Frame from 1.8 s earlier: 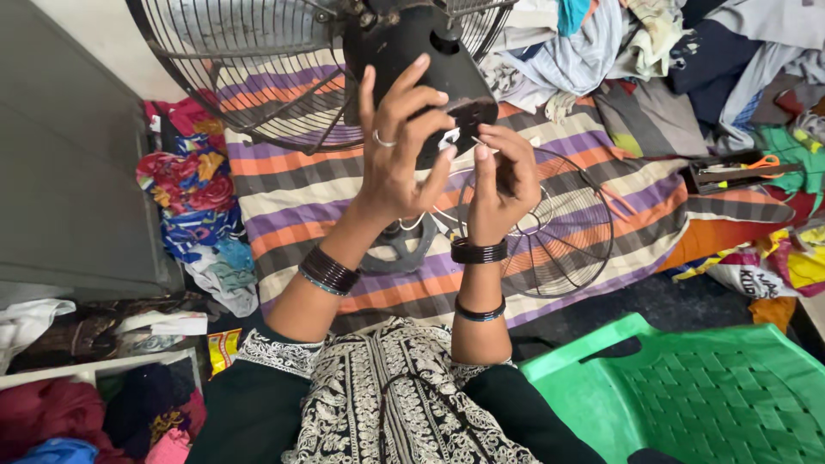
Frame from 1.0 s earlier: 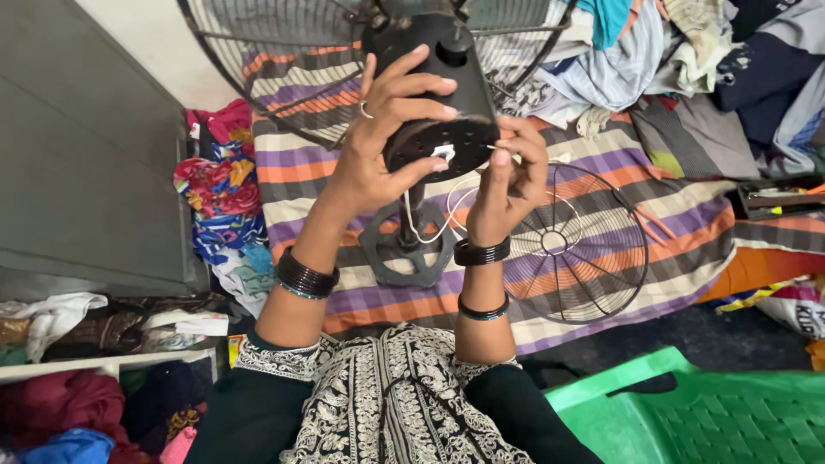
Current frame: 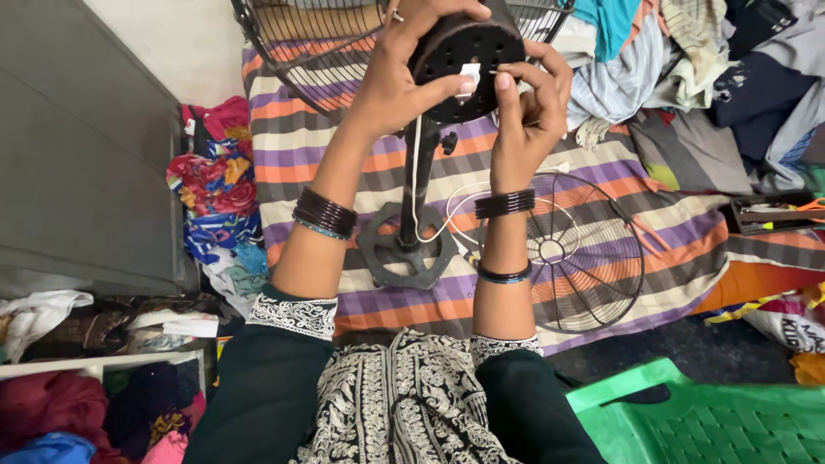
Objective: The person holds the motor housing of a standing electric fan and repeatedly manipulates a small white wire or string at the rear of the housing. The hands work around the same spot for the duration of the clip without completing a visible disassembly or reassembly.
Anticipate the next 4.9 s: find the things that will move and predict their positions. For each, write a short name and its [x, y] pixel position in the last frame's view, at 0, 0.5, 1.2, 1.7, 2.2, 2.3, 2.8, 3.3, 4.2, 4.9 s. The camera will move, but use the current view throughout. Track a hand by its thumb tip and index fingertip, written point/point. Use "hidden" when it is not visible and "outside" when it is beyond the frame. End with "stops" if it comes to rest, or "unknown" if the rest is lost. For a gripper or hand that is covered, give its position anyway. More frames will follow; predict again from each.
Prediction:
black pedestal fan: [445, 39] [457, 28] [377, 26] [345, 62] [349, 69] [351, 66] [347, 70] stops
small metal screw: [495, 72] [492, 56] [481, 114] hidden hidden hidden hidden hidden hidden hidden
left hand: [472, 86]/[474, 20] [485, 74]/[490, 7] [476, 134]/[480, 76] [466, 143]/[482, 83] [509, 40]/[496, 46] [503, 51]/[491, 57] [497, 61]/[488, 60] [501, 61]/[489, 65] [495, 62]/[484, 64] [494, 63]/[484, 65]
right hand: [503, 74]/[505, 69] [500, 66]/[506, 55] [486, 117]/[493, 112] [486, 118]/[492, 109] [491, 117]/[495, 113] [492, 118]/[495, 111] [490, 131]/[498, 127] stops

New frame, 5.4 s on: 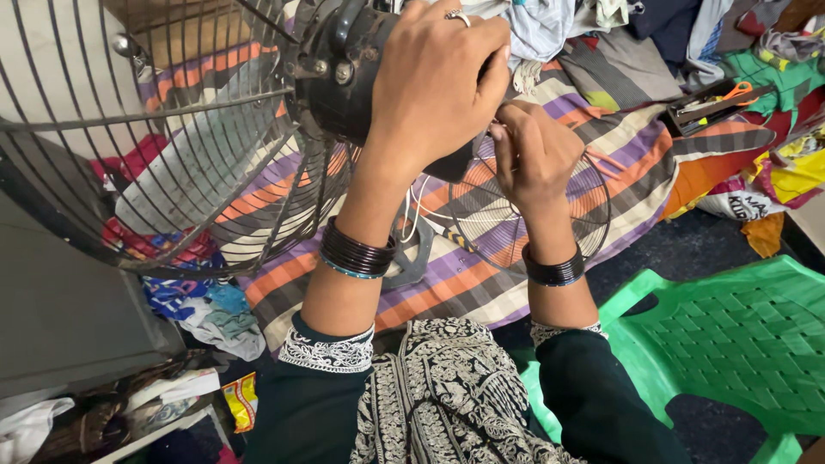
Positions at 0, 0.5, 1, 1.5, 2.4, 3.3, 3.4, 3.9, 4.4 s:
right hand: [493, 116]/[503, 112] [496, 118]/[497, 124] [500, 124]/[506, 119] [501, 118]/[498, 123] [498, 118]/[500, 126] [494, 124]/[500, 121] [496, 129]/[509, 117] stops

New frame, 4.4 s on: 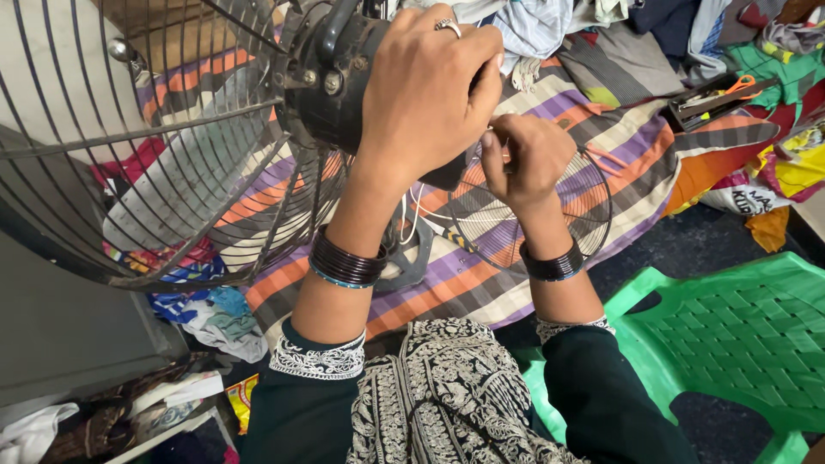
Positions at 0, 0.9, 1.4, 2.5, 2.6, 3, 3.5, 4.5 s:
left hand: [497, 57]/[484, 62] [494, 61]/[482, 63] [495, 59]/[485, 63] [496, 70]/[487, 69] [496, 71]/[486, 70] [499, 77]/[487, 76] [497, 74]/[484, 79] [502, 80]/[493, 83]
right hand: [488, 127]/[500, 123] [489, 122]/[501, 125] [491, 121]/[493, 125] [491, 122]/[496, 127] [495, 122]/[496, 125] [491, 132]/[493, 128] [532, 157]/[519, 133] [527, 143]/[521, 151]

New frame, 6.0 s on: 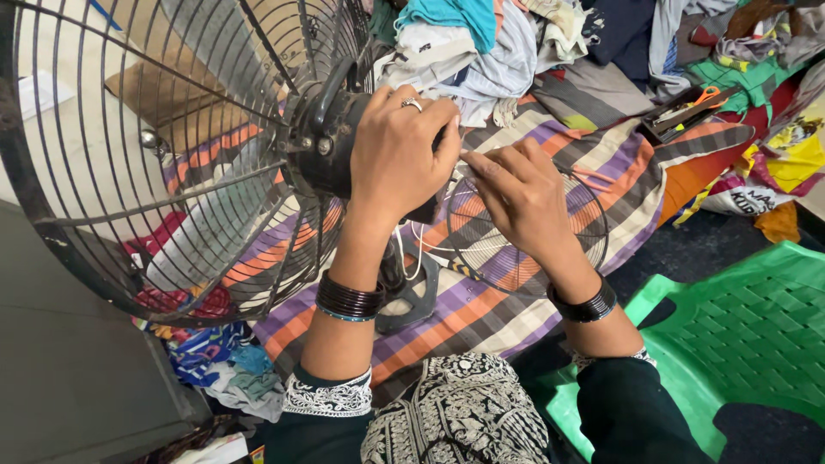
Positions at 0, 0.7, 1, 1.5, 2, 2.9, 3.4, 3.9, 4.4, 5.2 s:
right hand: [478, 179]/[467, 152] [471, 177]/[463, 160] [464, 177]/[483, 157] [475, 181]/[483, 167] [475, 175]/[473, 166] [474, 180]/[476, 165] [476, 175]/[477, 169] [470, 171]/[473, 166] [471, 174]/[465, 176] [476, 184]/[469, 183]

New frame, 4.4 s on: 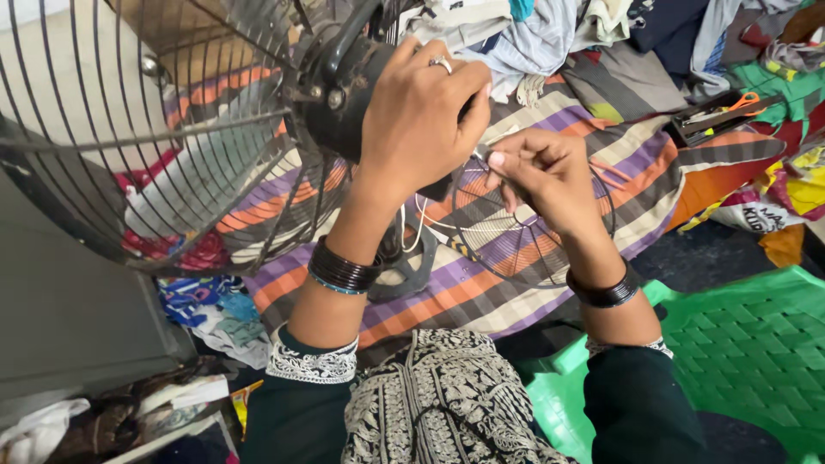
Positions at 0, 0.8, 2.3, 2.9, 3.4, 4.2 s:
right hand: [497, 155]/[489, 157] [500, 166]/[493, 164] [493, 164]/[501, 155] [500, 169]/[506, 159] [489, 165]/[505, 159] [492, 171]/[501, 165]

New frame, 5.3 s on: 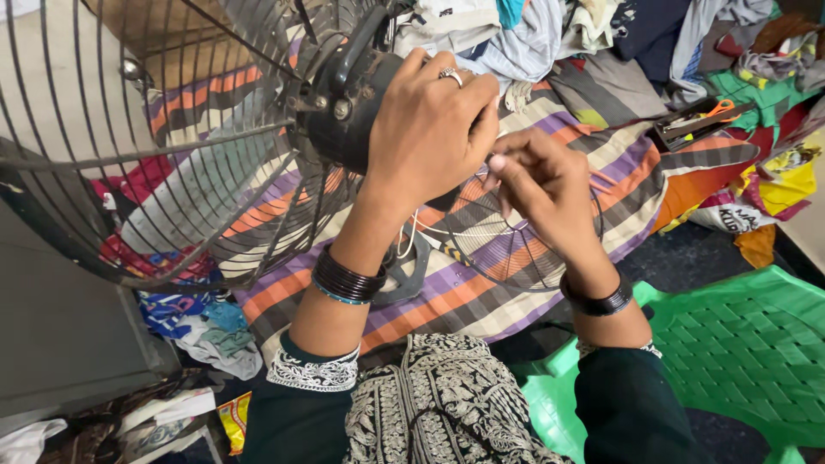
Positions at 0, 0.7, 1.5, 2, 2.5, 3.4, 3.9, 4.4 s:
right hand: [494, 160]/[488, 155] [497, 172]/[494, 166] [498, 160]/[488, 166] [489, 175]/[508, 164] [485, 169]/[503, 156] [487, 168]/[494, 160] [487, 172]/[497, 155] [491, 164]/[495, 151]

